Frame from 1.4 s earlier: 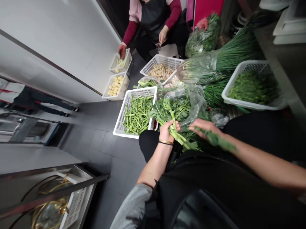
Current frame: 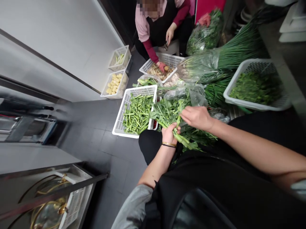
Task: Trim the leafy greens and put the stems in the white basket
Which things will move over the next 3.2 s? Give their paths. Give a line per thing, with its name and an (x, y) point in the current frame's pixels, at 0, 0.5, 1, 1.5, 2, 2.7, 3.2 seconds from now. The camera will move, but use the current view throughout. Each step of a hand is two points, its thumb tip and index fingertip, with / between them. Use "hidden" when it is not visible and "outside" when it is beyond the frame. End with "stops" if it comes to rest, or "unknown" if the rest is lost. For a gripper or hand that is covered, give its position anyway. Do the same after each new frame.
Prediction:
bunch of leafy green stalks: (171, 119) (172, 117) (168, 117) (139, 108) (184, 118) (177, 118) (169, 117)
left hand: (177, 122)/(175, 124) (179, 122)/(179, 123) (178, 124)/(177, 126) (147, 113)/(147, 114) (189, 128)/(187, 126) (182, 123)/(179, 124) (184, 125)/(178, 123)
right hand: (180, 116)/(186, 120) (180, 107)/(189, 112) (181, 107)/(189, 112) (175, 121)/(175, 120) (190, 114)/(192, 118) (187, 126)/(188, 127) (187, 112)/(187, 119)

